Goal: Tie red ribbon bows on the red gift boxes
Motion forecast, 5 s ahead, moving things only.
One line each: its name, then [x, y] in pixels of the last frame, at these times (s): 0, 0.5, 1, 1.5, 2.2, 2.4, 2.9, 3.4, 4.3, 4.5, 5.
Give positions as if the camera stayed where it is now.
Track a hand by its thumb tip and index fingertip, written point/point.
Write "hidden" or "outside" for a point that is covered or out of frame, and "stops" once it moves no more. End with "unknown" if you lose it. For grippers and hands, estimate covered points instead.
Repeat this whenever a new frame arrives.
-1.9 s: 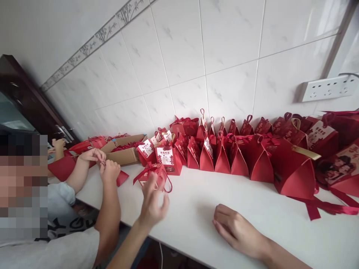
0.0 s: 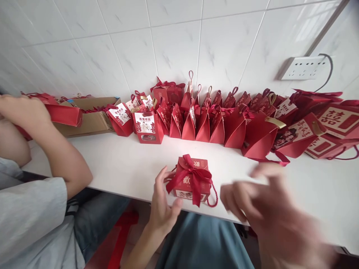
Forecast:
red gift box with cord handles: [191, 180] [192, 181] [200, 184] [200, 184] [198, 196] [202, 200] [201, 209] [201, 209] [203, 199] [202, 199] [198, 201]
red satin ribbon: [191, 173] [193, 175] [199, 178] [201, 175] [198, 181] [203, 182] [210, 168] [202, 189] [202, 186] [201, 186] [199, 188]
left hand: [179, 193]/[167, 167] [188, 159]/[186, 163] [182, 180]/[181, 189] [179, 180]/[176, 189] [155, 164]/[144, 170] [137, 150]/[128, 155] [183, 103]/[189, 100] [146, 125]/[156, 138] [192, 195]/[182, 194] [191, 190]/[176, 194] [186, 185]/[178, 189]

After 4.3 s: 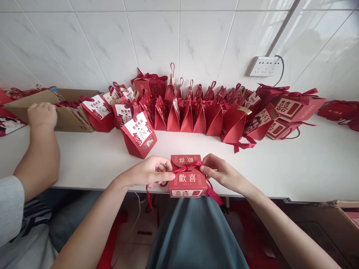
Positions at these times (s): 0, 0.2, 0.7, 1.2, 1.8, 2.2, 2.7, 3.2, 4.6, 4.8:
red gift box with cord handles: [187, 176] [186, 176] [183, 178] [182, 177] [182, 177] [182, 178] [182, 178] [180, 181] stops
red satin ribbon: [187, 168] [186, 168] [184, 170] [183, 170] [183, 170] [183, 171] [183, 172] [181, 171] [180, 165] [178, 165]
left hand: [178, 175]/[169, 177] [177, 172]/[164, 178] [172, 169]/[164, 174] [168, 177]/[165, 169] [168, 164]/[160, 179] [165, 167]/[158, 181] [164, 169]/[154, 183] [162, 167]/[156, 179] [173, 166]/[178, 170] [175, 164]/[179, 165]
right hand: [200, 165]/[204, 170] [203, 165]/[207, 174] [204, 172]/[209, 179] [202, 167]/[210, 174] [204, 169]/[216, 179] [202, 171]/[211, 181] [203, 174]/[211, 181] [204, 171]/[201, 177] [183, 162]/[180, 163] [182, 161]/[179, 164]

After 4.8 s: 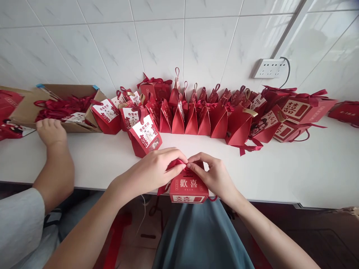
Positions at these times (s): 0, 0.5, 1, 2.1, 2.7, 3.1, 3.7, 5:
left hand: [182, 165]/[185, 167] [189, 157]/[190, 157] [185, 154]/[186, 156] [189, 166]/[188, 173] [187, 164]/[191, 173] [187, 163]/[192, 173] [181, 163]/[181, 172] [176, 174]/[173, 182]
right hand: [188, 163]/[185, 165] [188, 165]/[186, 166] [186, 166]/[197, 168] [192, 163]/[195, 167] [193, 163]/[194, 166] [195, 176]/[193, 172] [203, 169]/[196, 169] [193, 177]/[203, 184]

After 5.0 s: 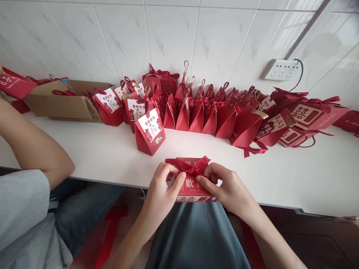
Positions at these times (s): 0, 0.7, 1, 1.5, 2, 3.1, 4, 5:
red gift box with cord handles: [192, 182] [194, 179] [193, 179] [193, 178] [194, 179] [200, 181] [200, 180] [194, 180]
red satin ribbon: [191, 169] [193, 169] [193, 169] [194, 168] [195, 169] [202, 171] [199, 167] [195, 168]
left hand: [182, 171]/[178, 179] [179, 165]/[174, 175] [180, 166]/[173, 176] [178, 165]/[173, 175] [178, 163]/[178, 165] [196, 169]/[195, 173] [194, 165]/[199, 165] [183, 166]/[175, 180]
right hand: [199, 176]/[210, 184] [210, 167]/[216, 175] [210, 168]/[217, 176] [214, 169]/[220, 176] [206, 152]/[210, 159] [208, 151]/[216, 164] [197, 150]/[201, 156] [211, 166]/[221, 187]

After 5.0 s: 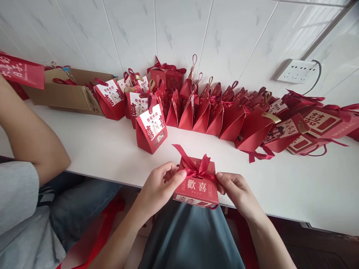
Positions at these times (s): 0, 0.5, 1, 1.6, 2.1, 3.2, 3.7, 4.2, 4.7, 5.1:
red gift box with cord handles: [196, 184] [198, 184] [199, 183] [197, 181] [197, 185] [204, 174] [204, 173] [204, 169] [207, 168] [200, 171]
red satin ribbon: [198, 172] [198, 172] [200, 173] [199, 170] [199, 176] [203, 164] [206, 164] [205, 166] [206, 168] [202, 170]
left hand: [185, 169]/[176, 183] [183, 169]/[174, 181] [178, 162]/[176, 170] [199, 151]/[194, 156] [184, 152]/[184, 152] [192, 161]/[196, 151] [188, 171]/[178, 179] [196, 192]/[190, 206] [175, 184]/[169, 197] [196, 176]/[191, 170]

